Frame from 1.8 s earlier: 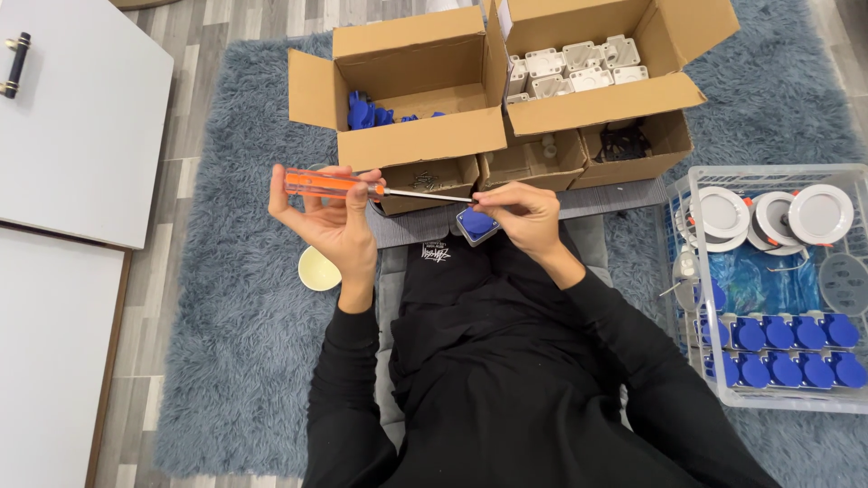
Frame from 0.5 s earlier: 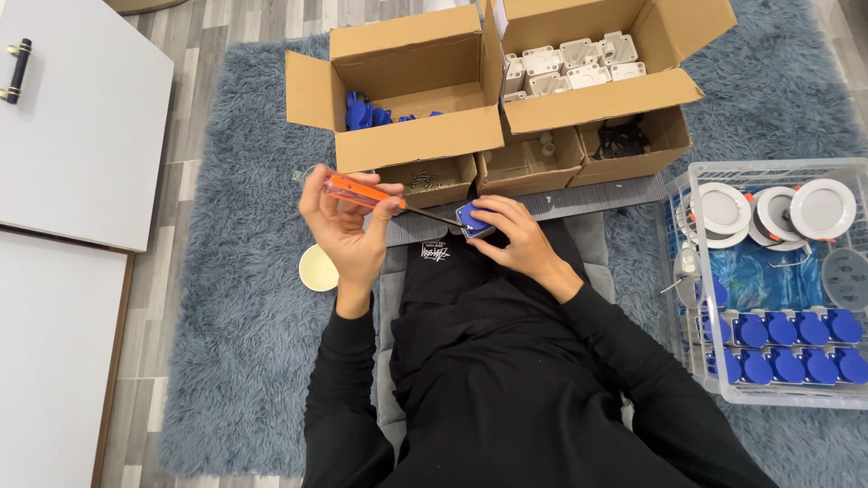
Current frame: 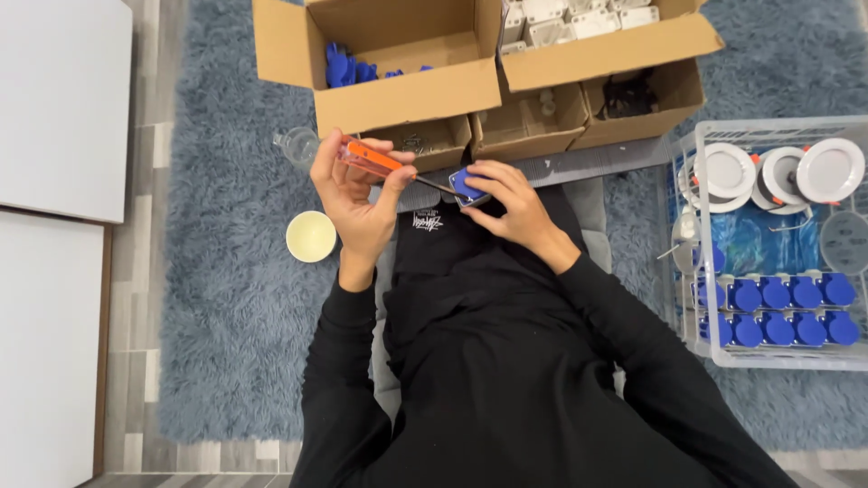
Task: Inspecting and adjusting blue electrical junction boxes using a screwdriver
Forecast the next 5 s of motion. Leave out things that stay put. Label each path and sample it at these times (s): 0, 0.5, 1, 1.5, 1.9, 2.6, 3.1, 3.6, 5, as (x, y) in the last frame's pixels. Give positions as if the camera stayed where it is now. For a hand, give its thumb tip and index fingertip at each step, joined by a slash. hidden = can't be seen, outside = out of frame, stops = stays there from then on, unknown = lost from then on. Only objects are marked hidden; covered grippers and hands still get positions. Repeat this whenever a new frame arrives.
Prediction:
orange-handled screwdriver: (391, 165) (400, 163) (431, 162) (441, 163) (444, 165) (450, 168) (453, 169) (449, 166) (443, 159)
left hand: (410, 168)/(331, 128) (423, 169)/(352, 124) (453, 174)/(419, 119) (450, 169)/(445, 121) (462, 179)/(447, 127) (450, 168)/(456, 127) (467, 182)/(458, 131) (465, 176)/(459, 130) (459, 168)/(452, 119)

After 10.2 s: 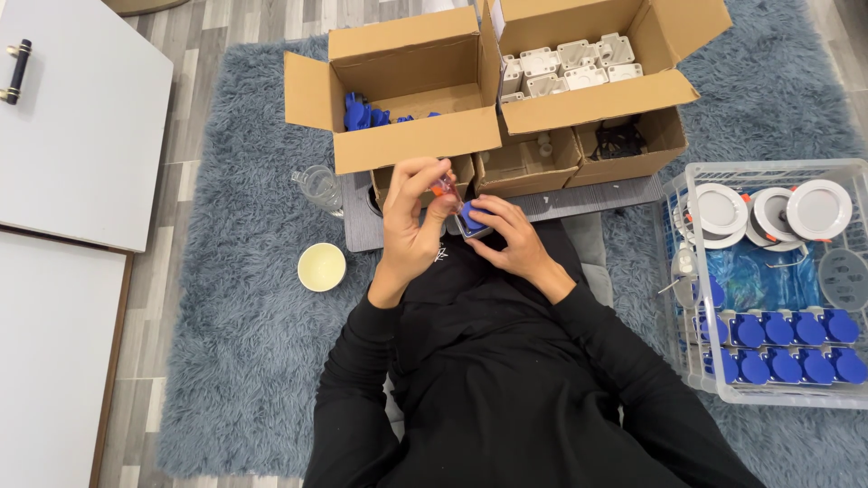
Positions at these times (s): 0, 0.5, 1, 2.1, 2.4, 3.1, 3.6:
orange-handled screwdriver: (443, 190) (446, 187) (449, 192) (472, 305) (489, 317) (474, 302) (474, 302)
white junction box with blue lid: (475, 218) (475, 218) (475, 218) (474, 219) (478, 220) (485, 260) (490, 263)
left hand: (455, 196)/(451, 158) (451, 196)/(450, 159) (447, 194)/(447, 156) (476, 299)/(485, 294) (485, 313)/(502, 312) (439, 256)/(468, 247) (477, 282)/(469, 237)
right hand: (465, 236)/(467, 211) (466, 236)/(468, 210) (467, 236)/(469, 211) (462, 236)/(480, 193) (463, 235)/(480, 195) (487, 287)/(494, 228) (493, 286)/(496, 229)

